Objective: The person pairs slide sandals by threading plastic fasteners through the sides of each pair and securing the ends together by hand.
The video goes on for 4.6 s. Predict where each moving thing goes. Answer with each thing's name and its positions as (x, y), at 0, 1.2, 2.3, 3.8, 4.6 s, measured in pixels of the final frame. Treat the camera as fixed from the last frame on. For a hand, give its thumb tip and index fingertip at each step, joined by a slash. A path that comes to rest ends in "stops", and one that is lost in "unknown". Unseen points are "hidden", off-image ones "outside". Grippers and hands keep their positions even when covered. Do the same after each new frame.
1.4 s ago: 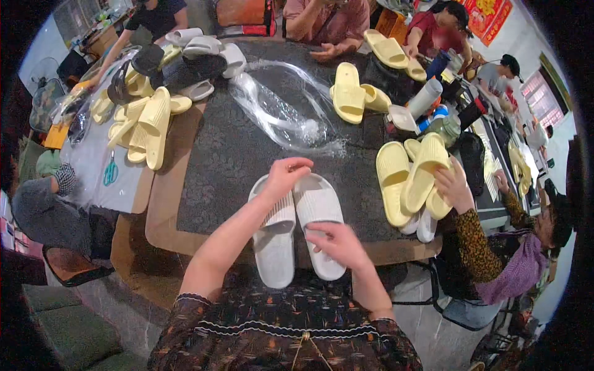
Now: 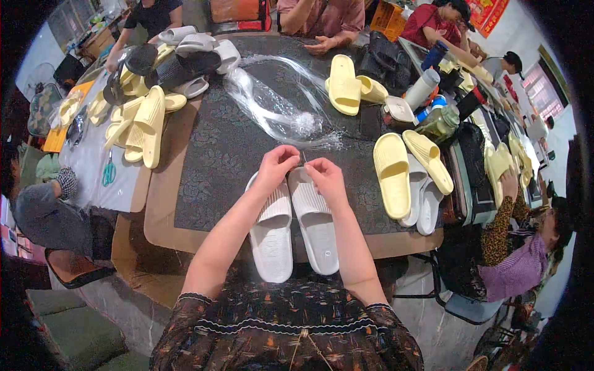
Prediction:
thin clear plastic fastener: (303, 159) (303, 163) (306, 166) (312, 167) (311, 168)
left hand: (297, 158)/(298, 156) (298, 159)/(299, 154) (301, 166)/(303, 164) (308, 167)/(311, 169) (308, 169)/(310, 171)

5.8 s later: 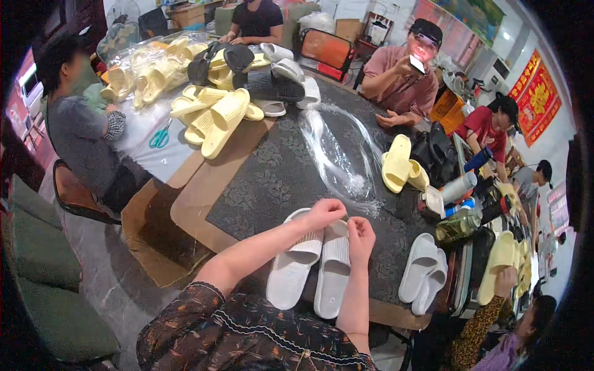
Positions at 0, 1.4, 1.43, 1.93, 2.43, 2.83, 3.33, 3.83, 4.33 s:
light gray slide sandal: (294, 262) (294, 262) (294, 262) (297, 272) (353, 261) (401, 264) (418, 257) (409, 259) (409, 259)
light gray slide sandal: (333, 269) (338, 259) (338, 259) (333, 259) (385, 271) (427, 279) (435, 277) (422, 289) (422, 289)
yellow slide sandal: (226, 122) (295, 226) (294, 228) (301, 232) (301, 232) (301, 232) (301, 232) (301, 232) (324, 256)
yellow slide sandal: (201, 127) (201, 127) (201, 127) (267, 191) (267, 217) (275, 220) (291, 232) (285, 241) (289, 249)
left hand: (344, 212)/(342, 216) (290, 242)/(296, 231) (288, 234)/(292, 224) (269, 218)/(265, 193) (269, 255)/(262, 226) (280, 261)/(270, 241) (299, 267)/(286, 245) (301, 228)/(301, 203) (316, 224)/(308, 217)
right hand: (350, 223)/(351, 221) (317, 266)/(330, 275) (317, 266)/(330, 274) (310, 262)/(326, 267) (363, 266)/(370, 277) (409, 270)/(412, 281) (431, 261)/(437, 270) (366, 253)/(379, 237) (334, 250)/(332, 239)

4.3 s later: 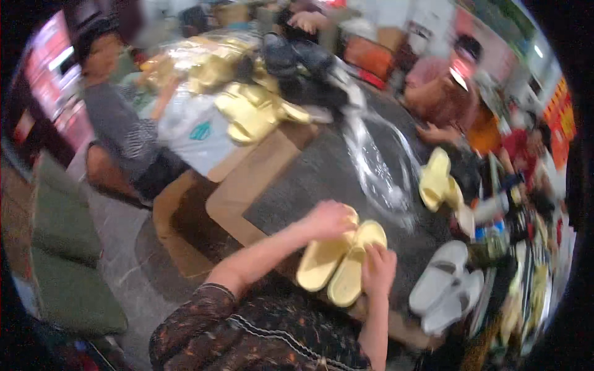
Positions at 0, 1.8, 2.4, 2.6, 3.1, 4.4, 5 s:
thin clear plastic fastener: (361, 233) (378, 220) (378, 225) (383, 221) (378, 223) (378, 222) (369, 232)
left hand: (354, 231)/(347, 222) (376, 221)/(375, 219) (375, 219)/(375, 219) (375, 214)/(376, 212) (375, 220)/(375, 218) (377, 221)/(374, 221) (376, 213)/(375, 213)
right hand: (368, 258)/(369, 247) (379, 226)/(382, 225) (384, 227)/(386, 228) (391, 228)/(393, 228) (382, 226)/(382, 227) (385, 225)/(385, 226) (357, 260)/(360, 260)

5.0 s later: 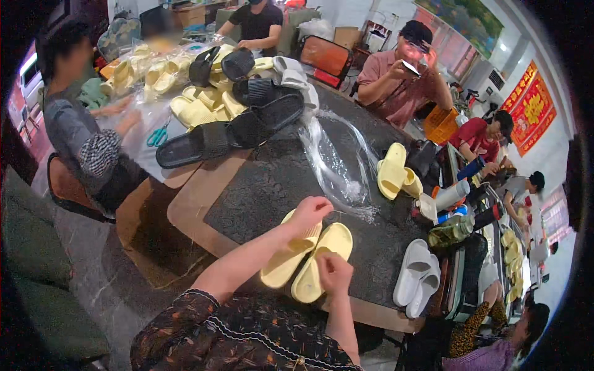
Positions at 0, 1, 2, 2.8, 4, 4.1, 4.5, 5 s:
yellow slide sandal: (321, 261) (346, 264) (417, 262) (442, 276) stops
yellow slide sandal: (290, 252) (301, 251) (385, 279) (419, 273) stops
black slide sandal: (195, 145) (251, 222) (269, 243) (273, 275) (323, 267) (320, 265) (323, 263) (324, 268)
black slide sandal: (265, 119) (265, 119) (282, 189) (276, 225) (280, 262) (280, 262) (286, 255) (285, 255)
left hand: (331, 208)/(330, 208) (262, 232)/(263, 220) (264, 212)/(266, 181) (279, 239)/(275, 220) (312, 227)/(310, 223) (312, 214)/(310, 209) (318, 221)/(316, 214) (321, 203)/(320, 203)
right hand: (319, 256)/(322, 255) (327, 263)/(339, 263) (406, 275)/(412, 267) (298, 287)/(307, 267) (338, 255)/(339, 247) (335, 252)/(335, 244) (336, 254)/(338, 245) (340, 263)/(341, 257)

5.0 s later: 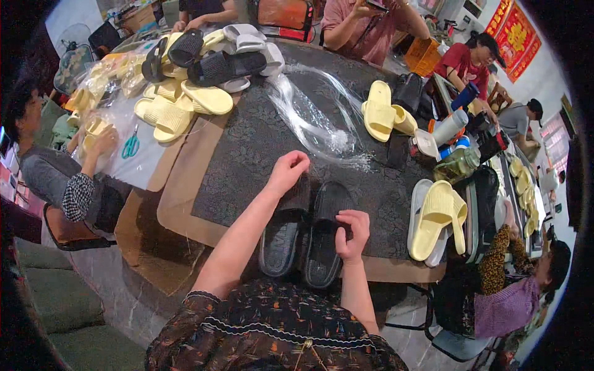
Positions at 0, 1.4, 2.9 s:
thin clear plastic fastener: (308, 171) (320, 179) (315, 175)
left hand: (309, 163)/(309, 164) (313, 178)/(311, 174) (308, 174)/(307, 173)
right hand: (342, 225)/(342, 219) (330, 178)/(331, 178) (324, 180)/(326, 180)

